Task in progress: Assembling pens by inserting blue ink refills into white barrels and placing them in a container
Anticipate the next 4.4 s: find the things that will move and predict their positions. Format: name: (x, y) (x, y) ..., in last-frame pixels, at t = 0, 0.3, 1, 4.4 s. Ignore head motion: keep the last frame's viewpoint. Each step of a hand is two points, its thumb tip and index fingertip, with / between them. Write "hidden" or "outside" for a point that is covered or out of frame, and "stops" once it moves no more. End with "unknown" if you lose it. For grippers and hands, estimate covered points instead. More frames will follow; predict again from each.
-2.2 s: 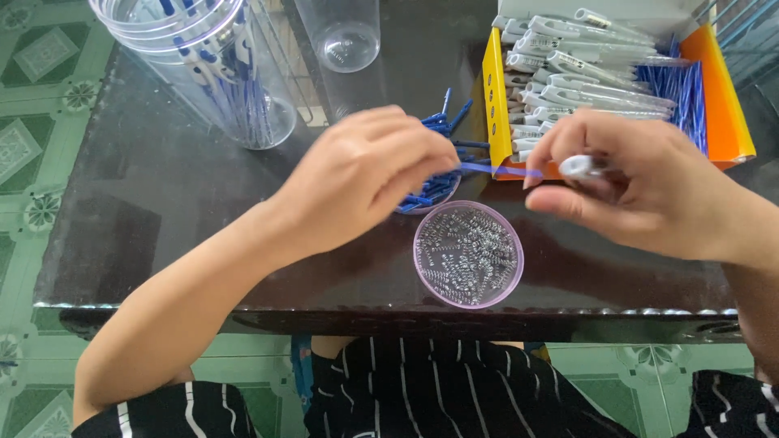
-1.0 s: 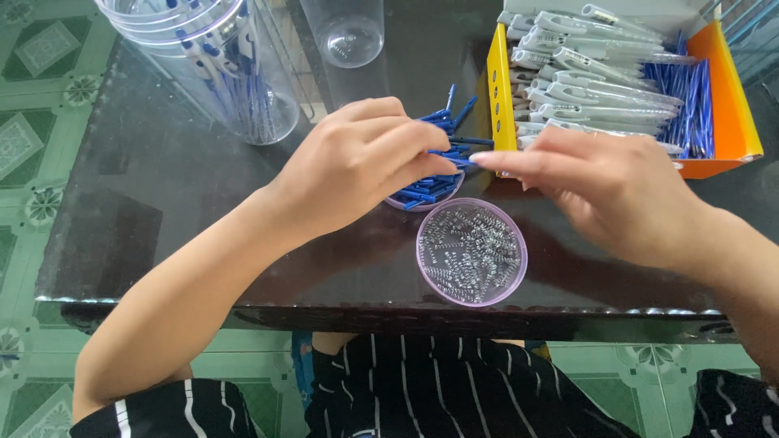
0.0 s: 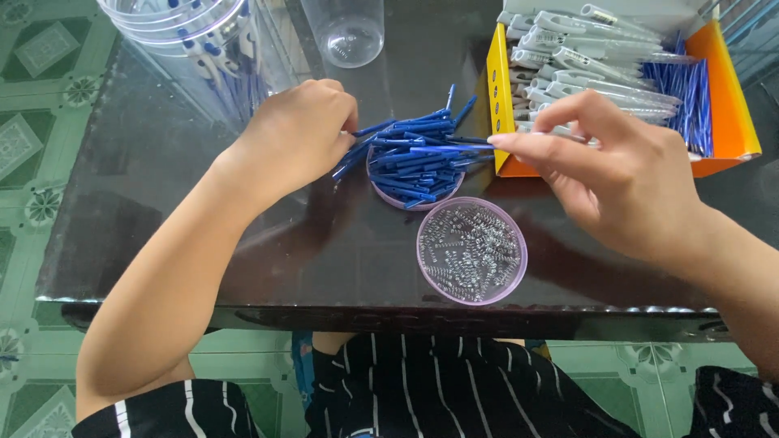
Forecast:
white pen barrel: (577, 140) (599, 132) (614, 126) outside
thin blue ink refill: (469, 146) (474, 112) (476, 117) hidden
blue plastic pen plunger: (370, 129) (371, 98) (390, 132) hidden
left hand: (343, 135)/(343, 139) (348, 120)/(345, 120) (387, 136)/(380, 134) (324, 46)/(333, 68)
right hand: (537, 151)/(502, 139) (544, 128)/(523, 105) (545, 128)/(524, 108) (500, 257)/(489, 227)

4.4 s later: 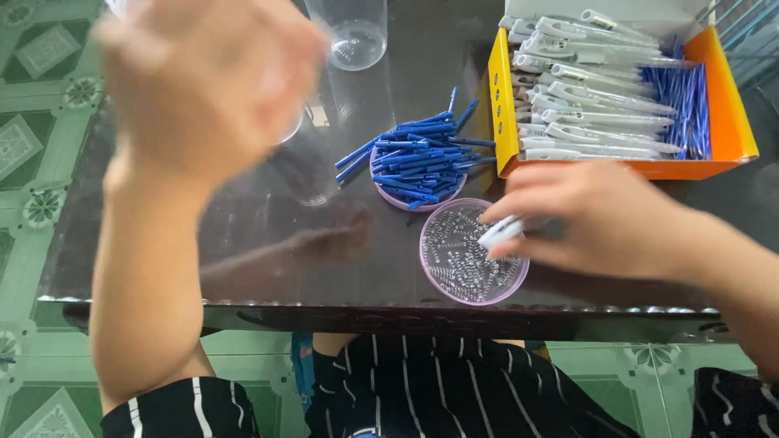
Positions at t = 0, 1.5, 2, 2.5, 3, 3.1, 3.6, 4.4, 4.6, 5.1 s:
white pen barrel: (509, 230) (484, 195) (485, 221) (628, 101) (720, 23) (740, 22) (687, 90) (566, 249) (566, 196) (571, 147)
thin blue ink refill: hidden hidden hidden hidden hidden hidden (712, 95) (531, 278) (544, 254) (493, 137)
left hand: (329, 53)/(338, 74) (465, 215)/(442, 214) (477, 242)/(441, 231) (463, 209)/(427, 202) (456, 199)/(421, 201) (455, 200)/(422, 202) (455, 202)/(419, 204) (494, 262)/(493, 243) (479, 213)/(475, 222) (418, 121)/(404, 148)
right hand: (500, 259)/(489, 230) (499, 209)/(468, 179) (501, 236)/(474, 197) (695, 57)/(727, 52) (682, 94)/(707, 59) (679, 88)/(708, 43) (709, 59)/(730, 57) (530, 277)/(533, 269) (546, 236)/(516, 221) (578, 160)/(527, 150)

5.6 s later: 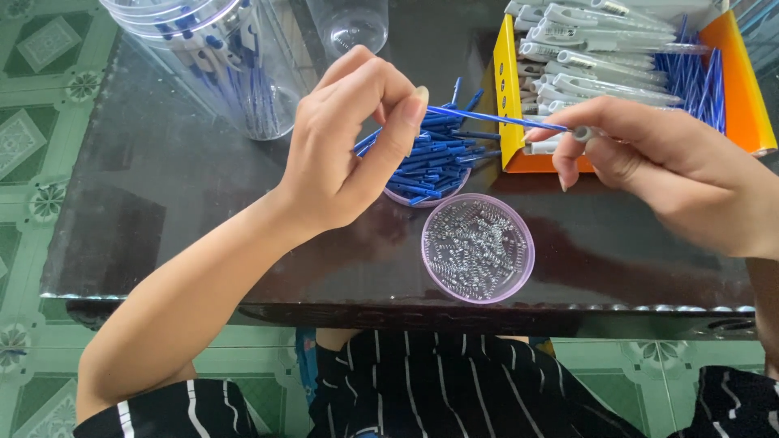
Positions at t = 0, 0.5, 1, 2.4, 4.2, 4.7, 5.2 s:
white pen barrel: (584, 134) (570, 159) (601, 120) (570, 96) outside hidden hidden
thin blue ink refill: (497, 118) (506, 153) (538, 107) (523, 88) hidden hidden hidden
white pen barrel: hidden hidden hidden hidden hidden (611, 43) (592, 45)
left hand: (415, 104)/(406, 133) (480, 173)/(466, 145) (467, 157)/(464, 149) (407, 55)/(417, 87) (196, 12)/outside unknown
right hand: (592, 143)/(537, 141) (570, 170)/(517, 139) (606, 127)/(556, 102) (596, 120)/(564, 81) (599, 116)/(615, 32) (634, 51)/(627, 14) (620, 62)/(621, 58)

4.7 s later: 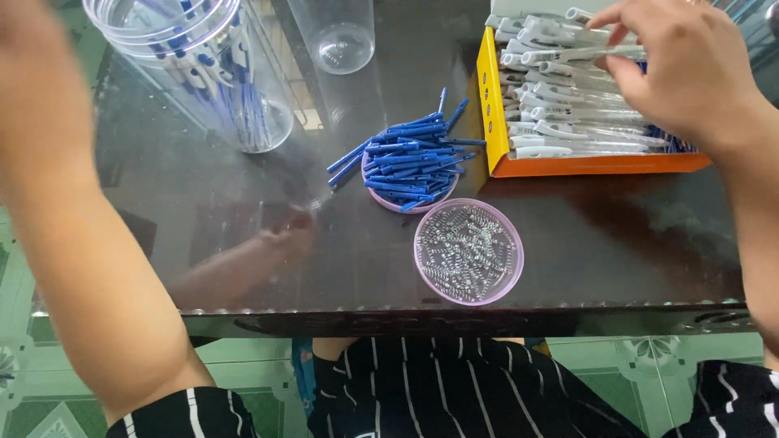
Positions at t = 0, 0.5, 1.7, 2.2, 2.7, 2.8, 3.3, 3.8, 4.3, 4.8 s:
white pen barrel: (582, 52) (561, 56) (492, 197) (482, 194) (501, 208) (555, 170) (700, 33) outside (534, 237) (520, 169)
thin blue ink refill: hidden hidden hidden hidden hidden hidden hidden (681, 23) (501, 257) (457, 148)
right hand: (604, 59)/(595, 25) (587, 71)/(589, 67) (508, 206)/(488, 185) (494, 203)/(483, 181) (513, 223)/(483, 211) (572, 216)/(528, 183) (665, 77)/(708, 74) outside/(713, 3) (504, 267)/(495, 257) (532, 171)/(491, 160)

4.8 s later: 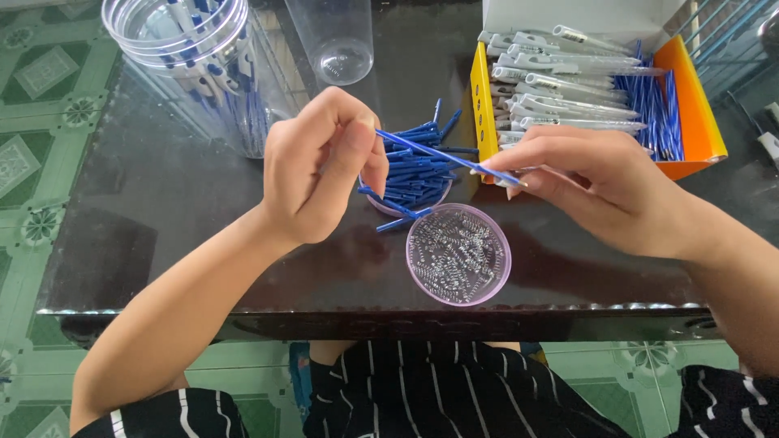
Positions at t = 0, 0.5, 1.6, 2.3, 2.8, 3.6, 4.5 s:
white pen barrel: (511, 179) (530, 172) (521, 170) (585, 160) (575, 167) (558, 194) hidden
thin blue ink refill: (450, 158) (445, 151) (458, 177) (450, 183) (460, 188) hidden hidden
blue plastic pen plunger: (402, 220) (402, 220) (391, 206) (394, 200) (422, 195) (455, 210) hidden
left hand: (360, 128)/(368, 152) (357, 134)/(370, 147) (377, 209)/(376, 208) (381, 206)/(375, 207) (405, 211)/(415, 200) (455, 228)/(421, 215) unknown
right hand: (522, 181)/(483, 170) (546, 166)/(499, 158) (521, 172)/(492, 170) (529, 169)/(494, 171) (497, 191)/(478, 171) (483, 216)/(496, 197) (645, 45)/(672, 13)

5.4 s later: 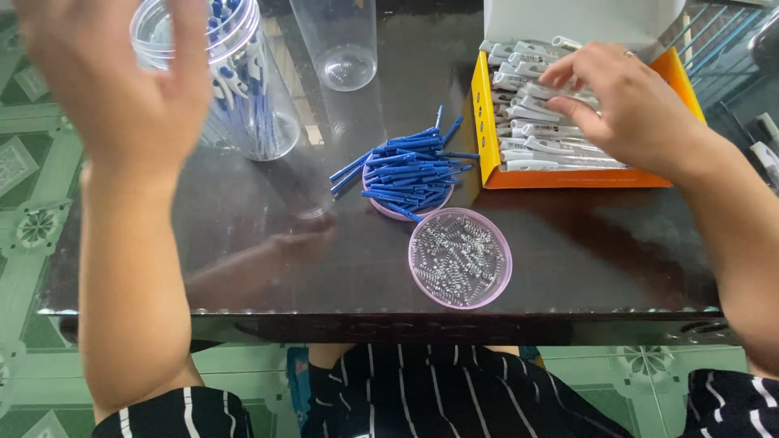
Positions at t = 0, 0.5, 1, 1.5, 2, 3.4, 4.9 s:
white pen barrel: (570, 96) (547, 98) (504, 195) (489, 213) (492, 210) (753, 29) (522, 165)
thin blue ink refill: hidden hidden hidden hidden hidden (685, 75) (468, 165)
small metal spring: hidden hidden (441, 233) (457, 212) (453, 202) hidden hidden
right hand: (554, 108)/(549, 87) (566, 98)/(552, 89) (504, 212)/(488, 191) (487, 230)/(464, 217) (487, 225)/(456, 209) (690, 87)/(715, 56) (523, 191)/(486, 156)

